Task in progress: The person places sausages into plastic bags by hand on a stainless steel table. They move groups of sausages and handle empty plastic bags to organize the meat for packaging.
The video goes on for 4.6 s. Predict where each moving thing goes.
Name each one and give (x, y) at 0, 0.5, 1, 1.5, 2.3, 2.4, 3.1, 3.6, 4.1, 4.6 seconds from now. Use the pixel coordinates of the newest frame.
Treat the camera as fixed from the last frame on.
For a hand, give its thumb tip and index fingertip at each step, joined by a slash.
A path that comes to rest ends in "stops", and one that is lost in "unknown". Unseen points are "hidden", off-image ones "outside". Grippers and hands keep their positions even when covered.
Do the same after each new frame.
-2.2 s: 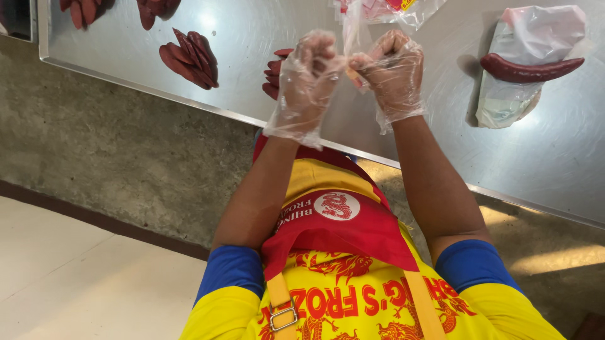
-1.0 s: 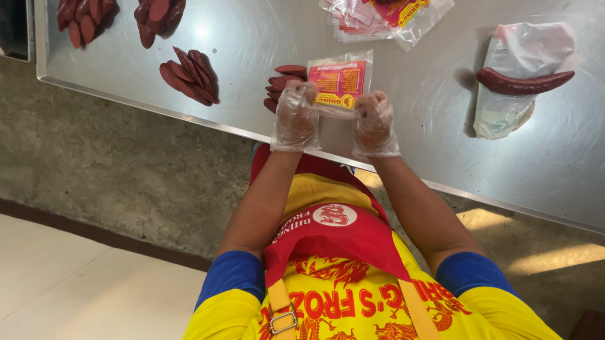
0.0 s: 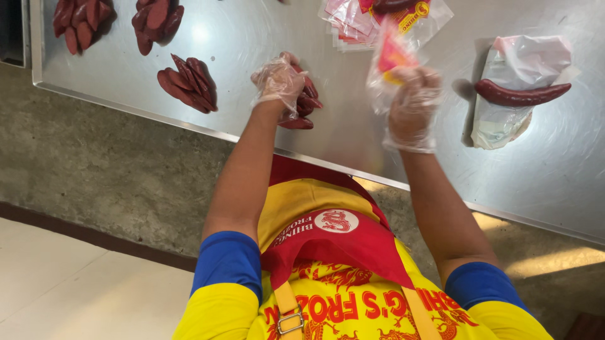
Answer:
clear plastic bag with red and yellow label: (391, 64) (386, 81) (385, 85) (378, 91) (377, 96) (377, 97) (369, 99) stops
red sausage slice: hidden (306, 97) (344, 124) hidden hidden hidden hidden hidden hidden hidden
red sausage slice: hidden hidden hidden hidden hidden hidden (331, 84) (339, 81) (337, 91) (346, 69)
left hand: (308, 74)/(296, 64) (303, 98)/(309, 106) (344, 135)/(343, 127) (348, 121)/(352, 119) (301, 112)/(292, 94) (292, 95)/(283, 83) (322, 86)/(313, 54) (322, 84)/(307, 61) (322, 81)/(311, 63) (329, 90)/(305, 53)
right hand: (406, 86)/(395, 73) (363, 105)/(363, 92) (358, 106)/(356, 90) (351, 118)/(350, 111) (372, 111)/(369, 97) (373, 108)/(368, 92) (314, 105)/(320, 84) (317, 101)/(327, 83) (321, 106)/(330, 90) (340, 77)/(339, 66)

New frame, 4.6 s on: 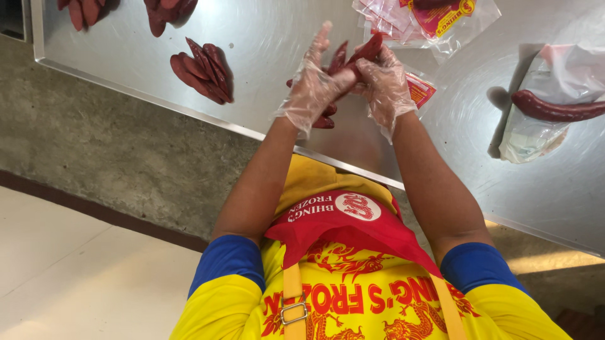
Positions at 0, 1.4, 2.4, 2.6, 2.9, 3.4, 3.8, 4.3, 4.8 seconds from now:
clear plastic bag with red and yellow label: (417, 92) (417, 92) (417, 92) (417, 92) (417, 92) (417, 92) (417, 92) (411, 87) (443, 81)
red sausage slice: (337, 59) (342, 74) (326, 76) (327, 81) (326, 120) (326, 119) (288, 100) (337, 133) (375, 114)
red sausage slice: (367, 52) (379, 88) (352, 66) (356, 74) (353, 117) (355, 119) (381, 58) (313, 53) (313, 53)
left hand: (346, 74)/(323, 31) (351, 80)/(347, 68) (334, 90)/(329, 67) (332, 95)/(329, 74) (339, 129)/(335, 118) (334, 129)/(331, 117) (293, 106)/(293, 104) (332, 126)/(334, 128) (375, 120)/(375, 118)
right hand: (359, 61)/(358, 48) (355, 105)/(365, 91) (336, 75)/(340, 61) (338, 83)/(341, 79) (337, 126)/(341, 123) (339, 130)/(346, 122) (350, 76)/(353, 62) (394, 117)/(399, 86) (401, 99)/(403, 81)

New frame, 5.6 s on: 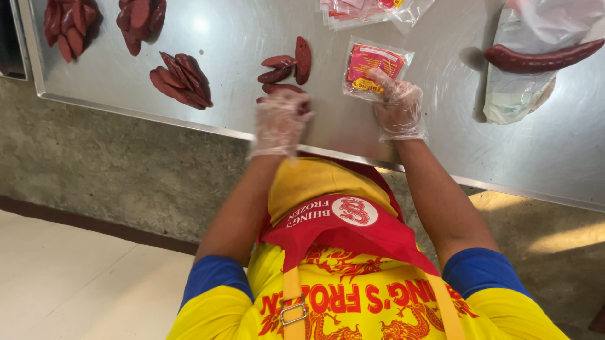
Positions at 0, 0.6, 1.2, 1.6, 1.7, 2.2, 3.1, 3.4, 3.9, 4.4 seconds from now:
clear plastic bag with red and yellow label: (375, 71) (374, 66) (377, 59) (382, 63) (383, 66) (374, 63) (396, 49) (401, 51) (405, 54) (388, 72)
red sausage slice: (329, 113) (361, 111) hidden hidden hidden hidden hidden hidden hidden hidden
red sausage slice: (271, 107) (271, 107) (271, 107) (271, 107) (288, 104) (319, 116) hidden hidden hidden hidden
left hand: (314, 116)/(309, 101) (350, 112)/(353, 114) (375, 96)/(370, 102) (325, 122)/(334, 99) (289, 136)/(292, 99) (322, 119)/(323, 113) (386, 95)/(385, 94) (387, 84)/(387, 82) (398, 74)/(402, 73) (338, 98)/(332, 79)
right hand: (378, 93)/(371, 72) (388, 92)/(386, 63) (382, 99)/(376, 81) (396, 97)/(399, 75) (397, 82)/(394, 73) (384, 78)/(379, 68) (367, 75)/(356, 73) (370, 96)/(353, 83) (377, 80)/(359, 75) (381, 38)/(375, 30)

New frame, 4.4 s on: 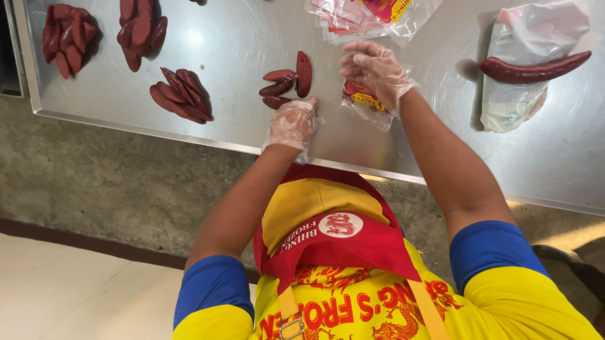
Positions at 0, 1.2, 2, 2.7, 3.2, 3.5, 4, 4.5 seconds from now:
clear plastic bag with red and yellow label: (367, 93) (367, 83) (370, 82) (367, 82) (369, 79) (371, 79) (367, 82) (373, 71)
red sausage slice: (280, 76) (280, 76) (266, 52) (345, 112) hidden hidden hidden hidden
red sausage slice: (276, 89) (276, 89) (276, 89) (276, 89) (276, 89) (276, 89) (311, 100) (344, 110)
left hand: (319, 118)/(313, 100) (355, 107)/(356, 100) (269, 56)/(268, 50) (353, 121)/(349, 104) (349, 103)/(350, 96) (343, 97)/(349, 91) (276, 75)/(266, 60) (326, 112)/(318, 108)
right hand: (358, 60)/(352, 52) (365, 116)/(360, 104) (363, 106)/(354, 88) (357, 108)/(347, 93) (355, 111)/(347, 93) (360, 111)/(350, 95) (365, 103)/(351, 83) (382, 102)/(386, 97)

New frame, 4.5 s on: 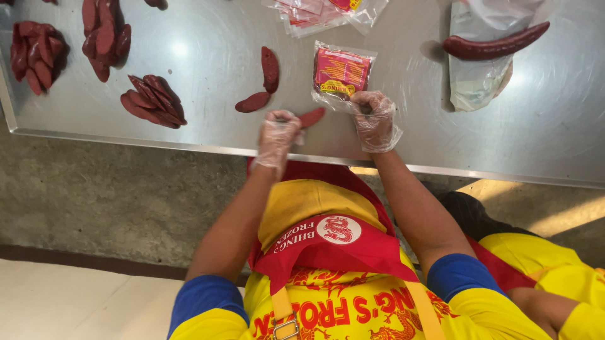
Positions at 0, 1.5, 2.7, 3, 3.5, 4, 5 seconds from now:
clear plastic bag with red and yellow label: (341, 76) (353, 83) (356, 90) (357, 90) (357, 89) (352, 88) (346, 112)
red sausage slice: (270, 69) (331, 138) hidden hidden hidden hidden hidden
red sausage slice: (252, 102) (252, 102) (294, 141) (340, 135) hidden hidden hidden
left hand: (298, 119)/(289, 115) (324, 147)/(331, 134) (285, 149)/(284, 140) (337, 148)/(342, 141) (338, 110)/(343, 107) (327, 99)/(325, 92) (341, 125)/(329, 107)
right hand: (353, 105)/(355, 101) (355, 118)/(356, 102) (345, 119)/(342, 108) (336, 119)/(337, 109) (337, 127)/(336, 116) (368, 114)/(369, 92) (365, 103)/(354, 99)

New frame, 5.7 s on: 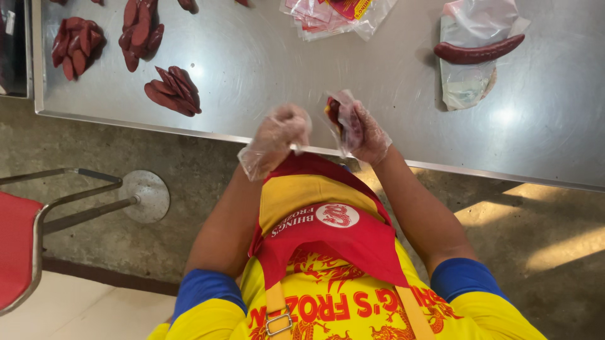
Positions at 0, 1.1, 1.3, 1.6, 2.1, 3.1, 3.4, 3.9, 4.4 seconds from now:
clear plastic bag with red and yellow label: (344, 119) (315, 131) (322, 123) (334, 116) (385, 70) outside stops
left hand: (313, 128)/(310, 132) (314, 122)/(310, 119) (320, 109)/(310, 113) (325, 113)/(335, 99) (347, 87)/(345, 69) outside outside outside (357, 44)/(350, 12)
right hand: (359, 103)/(338, 101) (325, 140)/(323, 137) (335, 126)/(336, 111) (351, 102)/(352, 91) (354, 101)/(364, 74) (517, 58)/(531, 47) (510, 59)/(522, 48) (477, 85)/(484, 73) (400, 90)/(393, 77)

